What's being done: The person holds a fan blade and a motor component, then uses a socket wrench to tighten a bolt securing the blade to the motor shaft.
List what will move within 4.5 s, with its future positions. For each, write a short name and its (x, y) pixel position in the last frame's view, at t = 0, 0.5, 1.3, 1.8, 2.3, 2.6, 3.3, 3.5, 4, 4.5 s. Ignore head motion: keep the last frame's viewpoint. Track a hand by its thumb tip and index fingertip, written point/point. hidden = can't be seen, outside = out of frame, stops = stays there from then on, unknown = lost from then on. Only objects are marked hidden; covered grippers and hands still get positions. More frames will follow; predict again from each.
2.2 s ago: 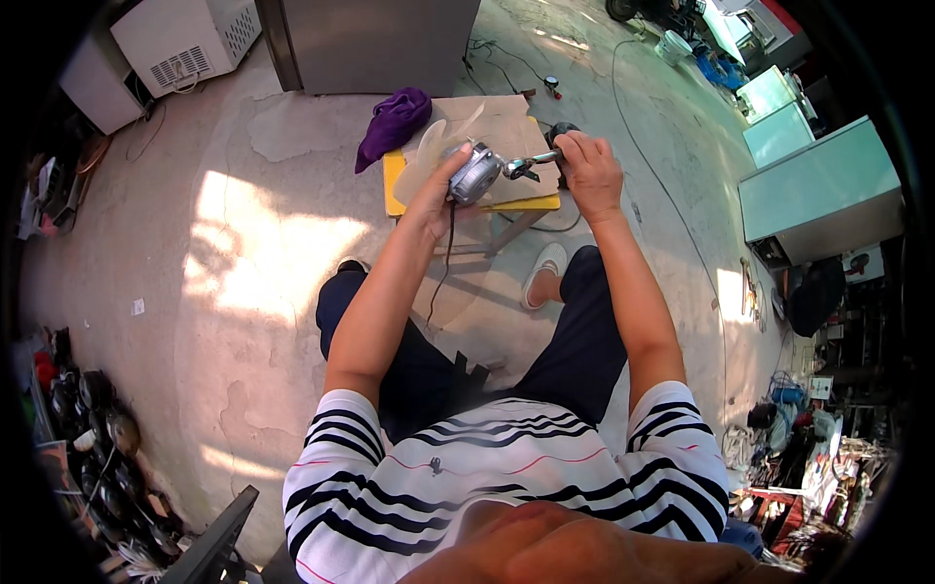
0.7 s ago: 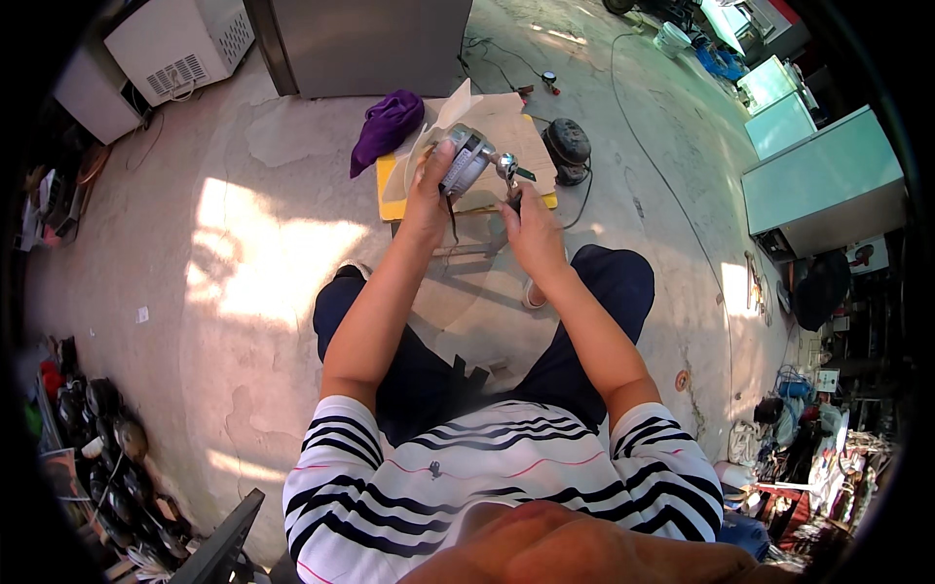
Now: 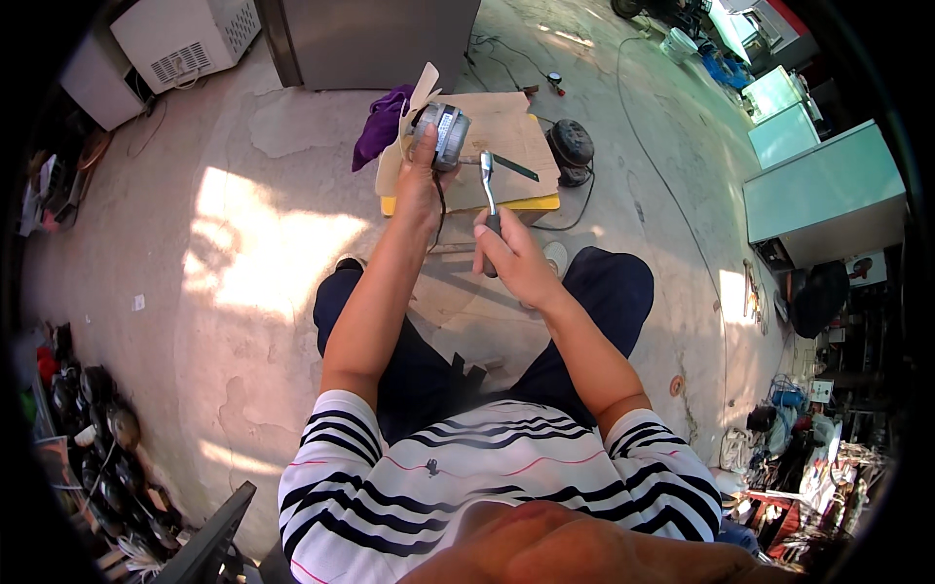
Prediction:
ratchet socket wrench with black handle: (492, 212) (491, 210) (474, 222) (472, 224) (461, 220) (469, 213) (469, 218) (480, 207) (473, 213) (493, 197)
left hand: (429, 128)/(437, 129) (444, 134)/(440, 130) (441, 138)/(435, 130) (433, 133)/(443, 129) (421, 130)/(433, 123) (419, 134)/(441, 136) (426, 130)/(433, 129) (418, 126)/(433, 122) (421, 126)/(426, 120) (437, 129)/(428, 111)
right hand: (480, 229)/(479, 232) (487, 209)/(469, 219) (460, 231)/(457, 230) (458, 233)/(461, 230) (448, 231)/(458, 220) (459, 221)/(471, 206) (457, 223)/(453, 230) (462, 216)/(460, 222) (461, 216)/(459, 227) (488, 186)/(473, 205)

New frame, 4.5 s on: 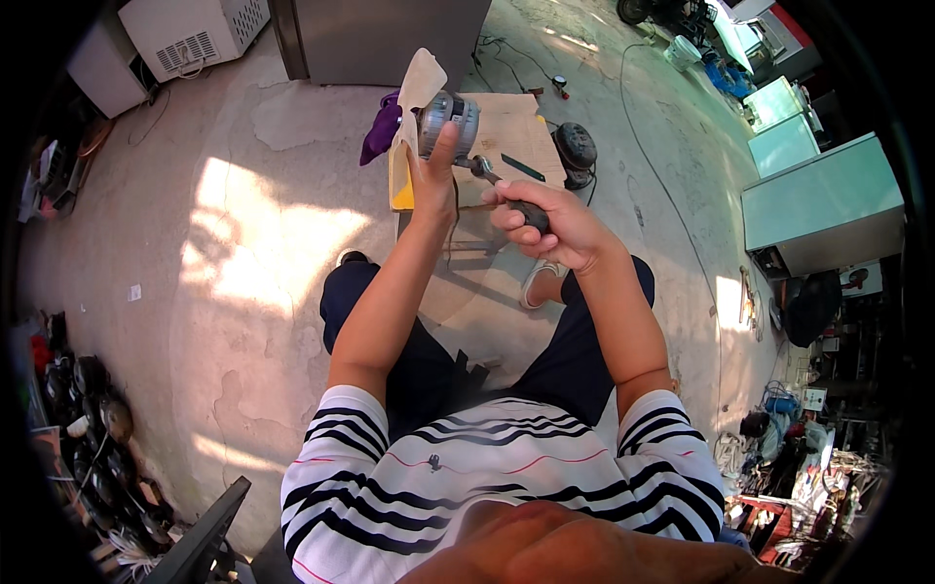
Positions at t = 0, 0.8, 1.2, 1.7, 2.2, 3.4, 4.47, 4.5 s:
silver fan motor with beige blades: (447, 126) (459, 129) (454, 139) (459, 129) (467, 144) (537, 140) (519, 154) (518, 154)
ratchet socket wrench with black handle: (507, 193) (491, 218) (485, 202) (492, 212) (498, 195) (581, 151) (553, 155) (553, 155)
left hand: (453, 124)/(443, 106) (451, 128)/(460, 113) (430, 122)/(456, 124) (450, 126)/(459, 119) (442, 121)/(476, 132) (516, 165)/(504, 156) (543, 197)/(523, 143) (543, 203)/(523, 147)
right hand: (503, 181)/(487, 200) (470, 223)/(470, 227) (478, 209)/(489, 195) (472, 217)/(473, 226) (497, 200)/(502, 186) (559, 139)/(554, 146) (553, 143)/(536, 156) (554, 143)/(536, 155)

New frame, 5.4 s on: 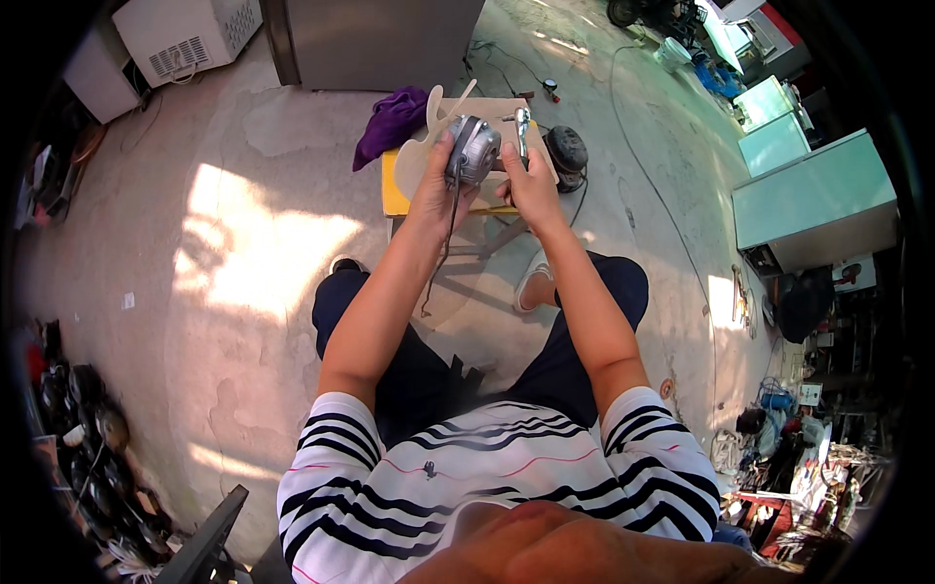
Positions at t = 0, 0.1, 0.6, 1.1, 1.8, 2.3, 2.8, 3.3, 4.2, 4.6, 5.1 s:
silver fan motor with beige blades: (469, 149) (458, 144) (441, 132) (442, 131) (446, 131) (433, 128) (420, 122) (427, 127) (453, 139) (460, 146) (463, 153)
ratchet socket wrench with black handle: (523, 155) (540, 152) (482, 205) (483, 209) (477, 221) (458, 223) (447, 221) (455, 211) (478, 226) (477, 220) (548, 170)
left hand: (442, 131)/(469, 135) (428, 128)/(459, 132) (426, 123)/(448, 124) (444, 129)/(434, 120) (453, 132)/(440, 120) (434, 127)/(438, 116) (409, 128)/(427, 105) (409, 124)/(440, 115) (448, 132)/(461, 134) (432, 134)/(468, 134) (434, 129)/(478, 146)
right hand: (505, 148)/(513, 166) (522, 151)/(518, 168) (477, 206)/(472, 224) (478, 203)/(467, 221) (464, 219)/(461, 231) (442, 228)/(443, 233) (430, 229)/(437, 228) (444, 216)/(455, 200) (466, 218)/(460, 228) (466, 228)/(477, 220) (532, 172)/(535, 171)

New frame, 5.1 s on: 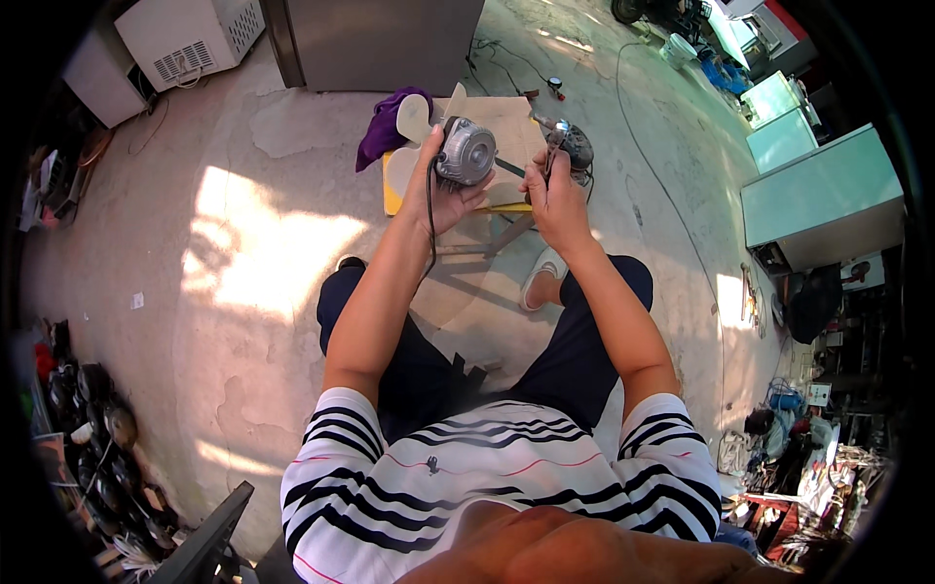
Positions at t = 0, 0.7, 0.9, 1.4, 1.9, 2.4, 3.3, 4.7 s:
silver fan motor with beige blades: (462, 150) (447, 136) (452, 138) (439, 142) (434, 137) (441, 140) (451, 147) (457, 145)
ratchet socket wrench with black handle: (546, 166) (494, 207) (491, 205) (482, 207) (478, 198) (481, 200) (472, 230) (488, 211)
left hand: (432, 128)/(477, 143) (412, 124)/(460, 128) (416, 127)/(458, 127) (400, 132)/(448, 129) (395, 127)/(443, 119) (404, 127)/(448, 122) (420, 127)/(456, 133) (416, 133)/(474, 143)
right hand: (530, 169)/(533, 167) (481, 205)/(485, 215) (476, 200)/(477, 210) (469, 210)/(479, 213) (467, 206)/(480, 199) (469, 203)/(477, 201) (475, 219)/(470, 238) (494, 191)/(482, 211)

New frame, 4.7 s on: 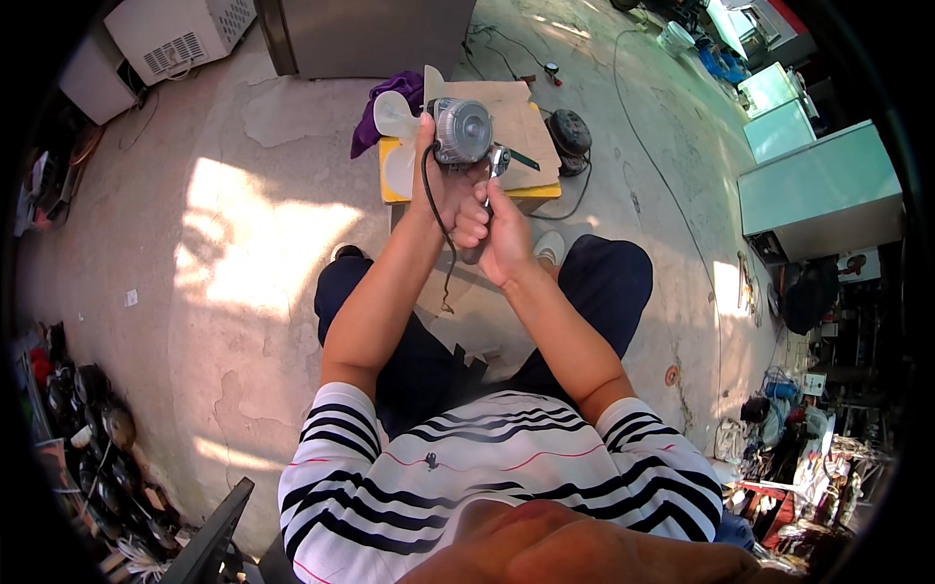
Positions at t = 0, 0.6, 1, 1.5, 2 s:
silver fan motor with beige blades: (457, 130) (450, 128) (455, 132) (465, 138) (480, 140)
ratchet socket wrench with black handle: (489, 197) (495, 192) (502, 192) (508, 196) (518, 206)
left hand: (415, 117)/(474, 127) (410, 116)/(468, 113) (409, 119)/(472, 111) (421, 126)/(486, 122) (432, 124)/(502, 122)
right hand: (496, 177)/(483, 197) (494, 180)/(484, 203) (495, 188)/(486, 206) (503, 196)/(497, 210) (509, 205)/(502, 191)

